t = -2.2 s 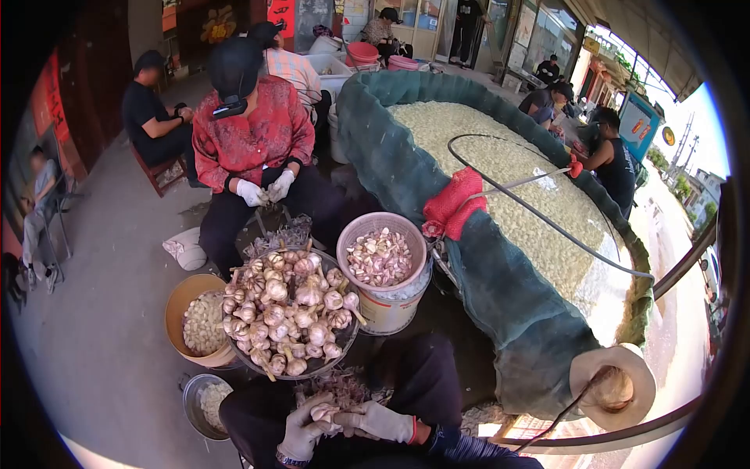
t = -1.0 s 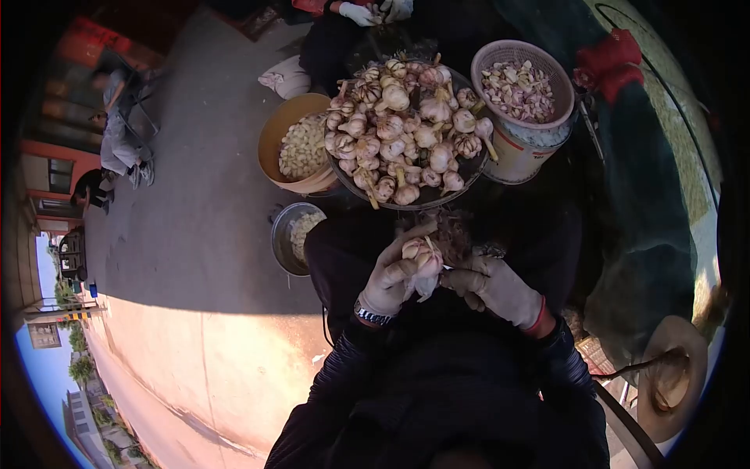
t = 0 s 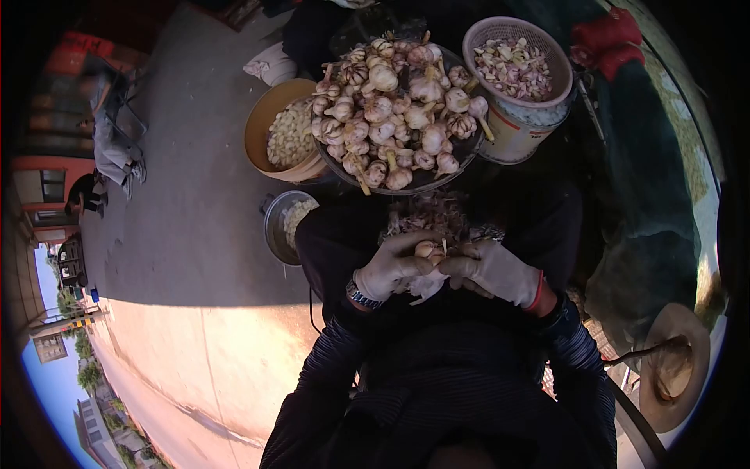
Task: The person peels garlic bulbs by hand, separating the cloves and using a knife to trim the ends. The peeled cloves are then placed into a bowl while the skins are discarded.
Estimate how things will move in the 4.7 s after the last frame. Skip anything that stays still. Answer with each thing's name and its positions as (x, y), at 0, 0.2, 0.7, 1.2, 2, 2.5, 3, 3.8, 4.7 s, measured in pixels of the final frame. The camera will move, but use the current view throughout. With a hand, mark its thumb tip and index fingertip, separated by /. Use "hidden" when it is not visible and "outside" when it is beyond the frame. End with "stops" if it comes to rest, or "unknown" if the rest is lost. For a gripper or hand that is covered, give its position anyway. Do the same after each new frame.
partly peeled garlic bulb: (430, 254) (426, 256) (417, 242) (439, 264) (410, 249) (419, 249) stops
small paring knife: hidden hidden hidden (455, 230) (437, 270) hidden hidden hidden (443, 251)
left hand: (426, 268)/(442, 241) (424, 267)/(439, 243) (412, 244)/(421, 221) (426, 245)/(455, 236) (397, 249)/(417, 222) (412, 253)/(427, 223) (421, 253)/(435, 225) (412, 242)/(421, 222) (403, 240)/(429, 219)
right hand: (444, 265)/(451, 282) (439, 268)/(444, 286) (430, 292)/(416, 281) (443, 245)/(441, 245) (443, 279)/(434, 289) (446, 264)/(444, 280) (444, 263)/(445, 278) (426, 288)/(416, 275) (448, 266)/(439, 264)

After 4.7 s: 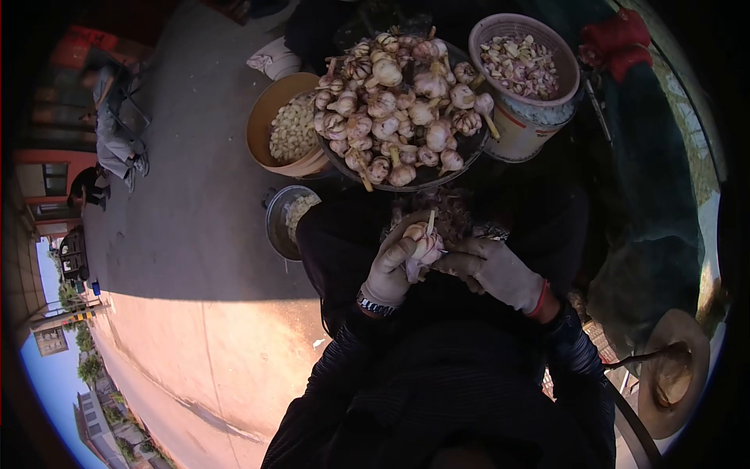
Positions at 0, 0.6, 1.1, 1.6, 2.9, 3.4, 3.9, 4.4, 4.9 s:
partly peeled garlic bulb: (423, 244) (433, 246) (438, 262) (431, 239) (421, 241) (420, 241) (432, 248) (442, 253) (442, 260)
small paring knife: (445, 251) hidden hidden hidden hidden (460, 274) (457, 252) (454, 260) (452, 267)
left hand: (405, 239)/(432, 218) (420, 241)/(446, 224) (428, 244)/(453, 238) (421, 235)/(434, 222) (407, 246)/(427, 213) (407, 245)/(430, 215) (414, 242)/(443, 226) (425, 242)/(453, 237) (433, 247)/(459, 250)
right hand: (451, 266)/(441, 264) (453, 262)/(453, 273) (447, 266)/(450, 281) (445, 276)/(429, 264) (465, 271)/(450, 261) (471, 287)/(460, 275) (465, 262)/(462, 272) (463, 267)/(463, 279) (451, 272)/(453, 280)

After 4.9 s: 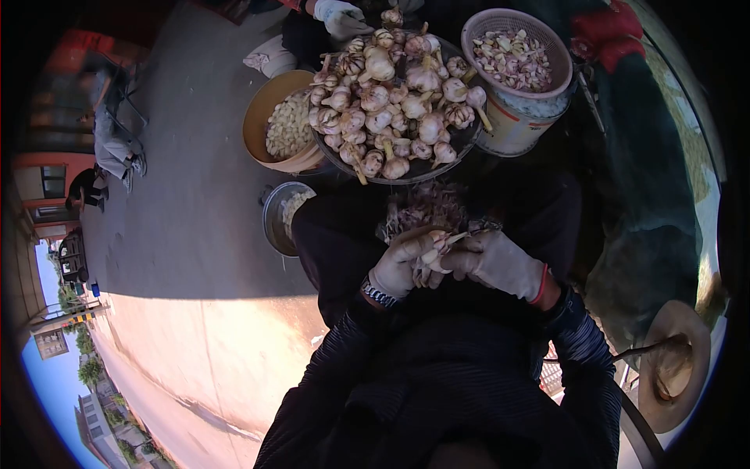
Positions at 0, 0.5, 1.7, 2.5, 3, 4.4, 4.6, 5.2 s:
partly peeled garlic bulb: (435, 250) (429, 229) (439, 233) (445, 258) (429, 256) (445, 263) (444, 264) (429, 252)
small paring knife: (445, 257) (444, 264) hidden hidden (443, 283) hidden hidden (459, 271)
left hand: (426, 237)/(452, 240) (416, 220)/(435, 210) (440, 245)/(443, 209) (451, 270)/(456, 233) (428, 268)/(437, 224) (437, 264)/(458, 244) (437, 265)/(458, 247) (408, 241)/(443, 232)
right hand: (443, 261)/(446, 269) (444, 274)/(435, 265) (461, 244)/(452, 242) (455, 266)/(455, 275) (443, 299)/(445, 303) (455, 271)/(454, 273) (452, 273)/(450, 272) (465, 278)/(462, 278)

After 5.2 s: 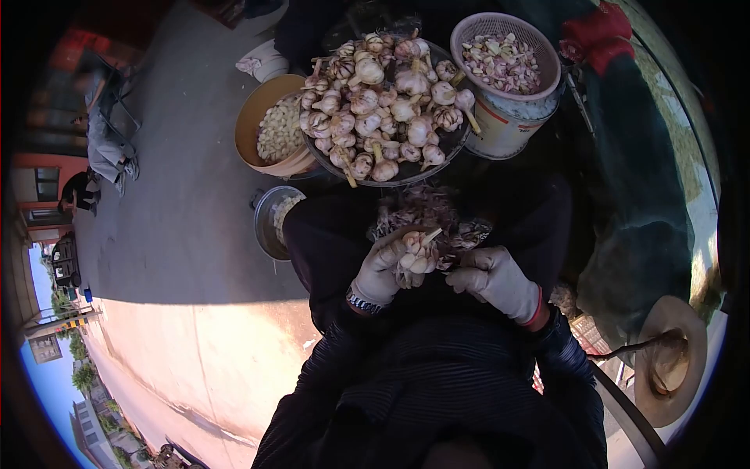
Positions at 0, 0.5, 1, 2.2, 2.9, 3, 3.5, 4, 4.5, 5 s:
partly peeled garlic bulb: (418, 252) (435, 253) (399, 240) (415, 244) (406, 243) (400, 246) (394, 232) (393, 233) (412, 245) (424, 249)
small paring knife: (448, 270) (468, 227) (438, 263) hidden hidden hidden hidden (435, 258) (442, 260) (450, 254)
left hand: (397, 241)/(431, 232) (412, 238)/(447, 232) (378, 243)/(411, 221) (407, 243)/(423, 229) (401, 244)/(412, 239) (390, 240)/(401, 234) (371, 230)/(399, 206) (372, 238)/(403, 209) (399, 255)/(426, 226) (407, 258)/(435, 239)
right hand: (454, 277)/(451, 277) (449, 238)/(452, 241) (437, 272)/(428, 275) (423, 269)/(421, 275) (412, 266)/(411, 266) (413, 281)/(408, 273) (437, 278)/(427, 262) (434, 268)/(434, 271) (448, 270)/(442, 271) (453, 268)/(448, 273)

